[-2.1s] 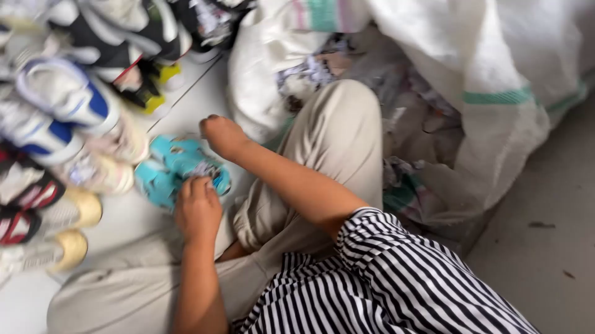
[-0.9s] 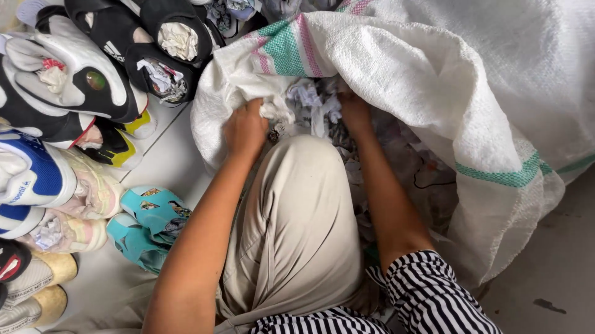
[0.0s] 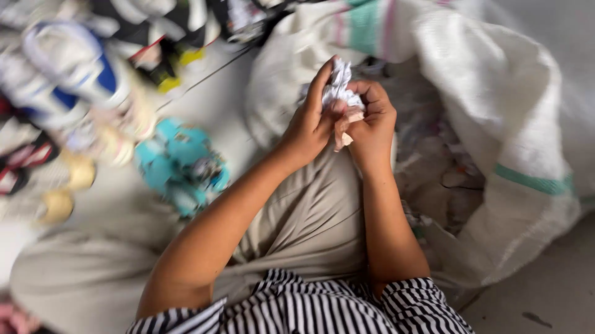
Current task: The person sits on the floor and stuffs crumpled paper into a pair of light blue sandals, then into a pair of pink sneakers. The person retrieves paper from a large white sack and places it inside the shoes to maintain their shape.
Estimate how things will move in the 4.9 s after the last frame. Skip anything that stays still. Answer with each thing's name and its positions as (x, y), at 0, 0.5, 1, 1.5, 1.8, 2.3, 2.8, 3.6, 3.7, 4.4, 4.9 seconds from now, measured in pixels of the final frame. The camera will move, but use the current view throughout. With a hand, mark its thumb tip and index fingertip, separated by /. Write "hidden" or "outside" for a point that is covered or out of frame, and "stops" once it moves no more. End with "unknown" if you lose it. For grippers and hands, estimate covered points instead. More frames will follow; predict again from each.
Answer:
light blue sandal: (193, 156) (193, 156) (191, 146) (188, 150) (191, 148) (195, 148) (193, 136) (188, 142) (181, 136) (189, 142) (189, 142)
large white woven sack: (456, 125) (456, 125) (456, 125) (456, 125) (456, 125) (456, 125) (456, 125) (456, 125) (456, 125) (437, 103) (440, 109)
crumpled white and peach paper wad: (342, 102) (176, 164) (213, 160) (208, 171) (207, 167) (209, 167) (198, 153) (195, 162) stops
crumpled off-white paper wad: hidden hidden hidden hidden hidden hidden hidden hidden hidden (324, 95) (355, 75)
left hand: (340, 102)/(333, 61) (180, 170)/(176, 152) (211, 177)/(203, 166) (193, 180)/(188, 169) (214, 181)/(204, 168) (208, 179)/(203, 178) (213, 179)/(195, 161) (197, 179)/(194, 164) (216, 165)/(217, 145) (297, 93)/(296, 101) (275, 103)/(281, 99)
right hand: (343, 127)/(346, 94) (168, 180)/(160, 158) (216, 170)/(205, 161) (224, 187)/(207, 177) (216, 178)/(209, 171) (217, 172)/(211, 171) (201, 171)/(191, 165) (251, 156)/(237, 146) (322, 118)/(305, 102) (326, 117)/(326, 78) (350, 75)/(355, 54)

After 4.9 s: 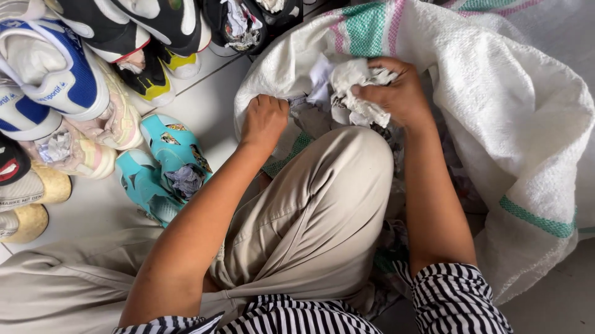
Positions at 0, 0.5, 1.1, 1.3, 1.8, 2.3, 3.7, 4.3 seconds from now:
light blue sandal: (146, 187) (146, 187) (146, 187) (146, 187) (143, 185) (152, 180) (147, 191) (158, 189)
large white woven sack: (446, 130) (359, 162) stops
crumpled off-white paper wad: (358, 91) (308, 108) (135, 213) (161, 204) (170, 213) (169, 199) (173, 206) (182, 206)
left hand: (269, 111)/(275, 107) (307, 177)/(264, 109) (126, 203)/(147, 198) (166, 215)/(170, 195) (164, 211)/(129, 198) (159, 211)/(149, 198) (168, 207)/(145, 196) (163, 208)/(151, 199)
right hand: (352, 91)/(358, 68) (304, 101)/(315, 75) (117, 255)/(123, 220) (160, 226)/(154, 206) (162, 225)/(162, 204) (187, 207)/(168, 198) (167, 251)/(162, 200) (190, 197)/(184, 194)

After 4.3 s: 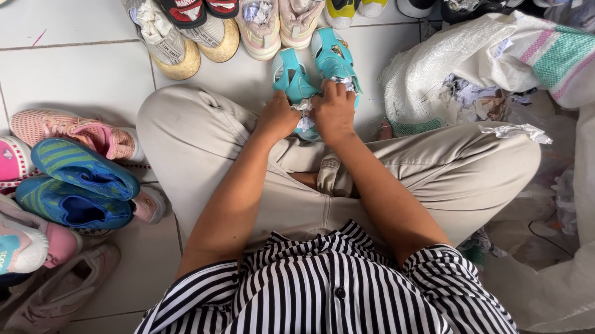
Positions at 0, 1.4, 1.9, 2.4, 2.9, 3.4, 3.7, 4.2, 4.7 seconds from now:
light blue sandal: (295, 91) (301, 88) (300, 89) (306, 94) (299, 88) (304, 80) (321, 72) stops
large white woven sack: (539, 130) (539, 130) (539, 130) (539, 130) (539, 130) (539, 130) (539, 130) outside outside
crumpled off-white paper wad: (305, 116) (315, 100) hidden hidden hidden hidden hidden hidden (329, 92)
white paper scrap: (517, 132) (517, 132) (517, 132) (517, 132) (517, 132) (506, 122) (517, 110) hidden hidden
left hand: (292, 108)/(280, 98) (297, 103)/(285, 83) (305, 109)/(295, 89) (290, 118)/(280, 103) (277, 111)/(274, 114) (303, 103)/(302, 110) (326, 95)/(331, 93) (461, 43)/(514, 26) (510, 17)/(546, 4)
right hand: (314, 112)/(318, 105) (323, 106)/(322, 90) (319, 95)/(319, 86) (313, 106)/(326, 91) (320, 97)/(318, 97) (506, 125)/(506, 125) (524, 110)/(516, 95) (506, 61)/(504, 58) (488, 67)/(501, 63)

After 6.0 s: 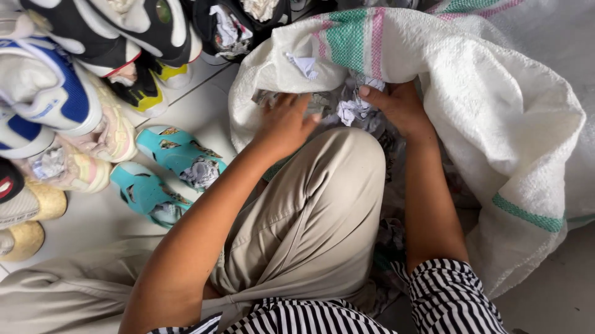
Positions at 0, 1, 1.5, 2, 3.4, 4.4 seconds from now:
light blue sandal: (149, 195) (151, 209) (153, 204) (149, 209) (141, 209) (141, 209)
large white woven sack: (442, 130) (396, 167) stops
crumpled white paper wad: (359, 104) (161, 231) (173, 228) (167, 230) (159, 228) (159, 228)
left hand: (317, 118)/(311, 96) (161, 221)/(133, 204) (162, 219)/(147, 203) (154, 224)/(143, 205) (210, 209)/(213, 191) (205, 221)/(201, 201)
right hand: (350, 84)/(370, 52) (175, 228)/(164, 197) (191, 215)/(182, 208) (186, 225)/(179, 226) (289, 107)/(285, 105) (328, 104)/(345, 99)

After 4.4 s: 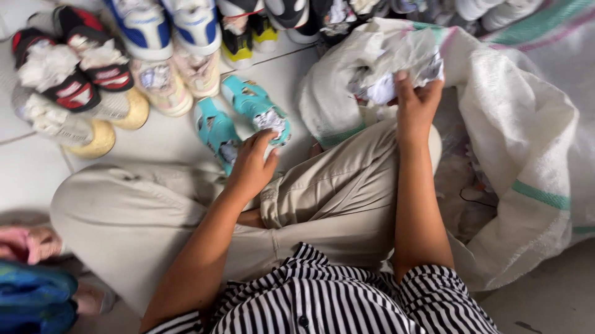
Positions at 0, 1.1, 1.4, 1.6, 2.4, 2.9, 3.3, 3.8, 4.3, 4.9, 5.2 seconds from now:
crumpled white paper wad: (379, 89) (246, 159) (252, 159) (251, 161) (233, 146) (240, 159) (242, 157) stops
crumpled printed paper strip: hidden (247, 146) (249, 148) (244, 143) (287, 154) (281, 166) (281, 166) (281, 166) (281, 166) (293, 167) (291, 152)
translucent wrapping scrap: (414, 56) (245, 125) (258, 115) (267, 108) (307, 77) (284, 81) stops
left hand: (275, 152)/(277, 134) (235, 146)/(236, 123) (249, 140)/(246, 131) (246, 143)/(250, 136) (222, 139)/(211, 126) (225, 155)/(215, 138) (226, 153)/(218, 138) (231, 155)/(218, 138) (228, 153)/(217, 136) (242, 158)/(221, 135) (239, 156)/(221, 130)
right hand: (406, 75)/(418, 76) (250, 145)/(250, 126) (252, 143)/(254, 122) (246, 139)/(249, 125) (246, 145)/(260, 106) (239, 166)/(240, 151) (242, 148)/(243, 154) (245, 159)/(241, 148) (239, 147)/(241, 137) (297, 160)/(300, 139) (303, 132)/(297, 123)

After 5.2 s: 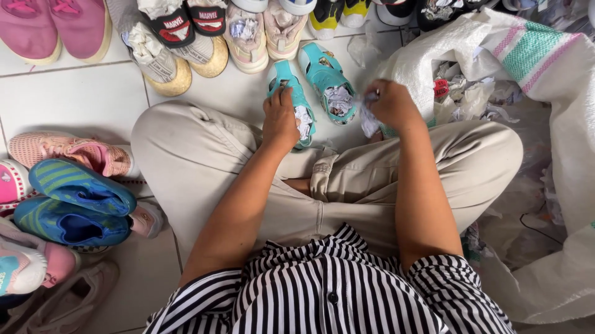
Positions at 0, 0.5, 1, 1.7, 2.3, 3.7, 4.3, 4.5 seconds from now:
crumpled printed paper strip: (370, 115) (303, 109) (288, 126) (295, 135) (303, 130) (293, 116) stops
left hand: (298, 119)/(288, 89) (281, 121)/(291, 92) (280, 124)/(291, 94) (288, 115)/(293, 93) (293, 110)/(289, 93) (297, 120)/(287, 92) (289, 119)/(284, 94) (293, 117)/(273, 98)
right hand: (369, 107)/(364, 98) (301, 141)/(297, 120) (304, 121)/(298, 108) (310, 123)/(305, 118) (304, 118)/(307, 114) (306, 125)/(314, 109) (307, 126)/(312, 116) (301, 124)/(316, 113)

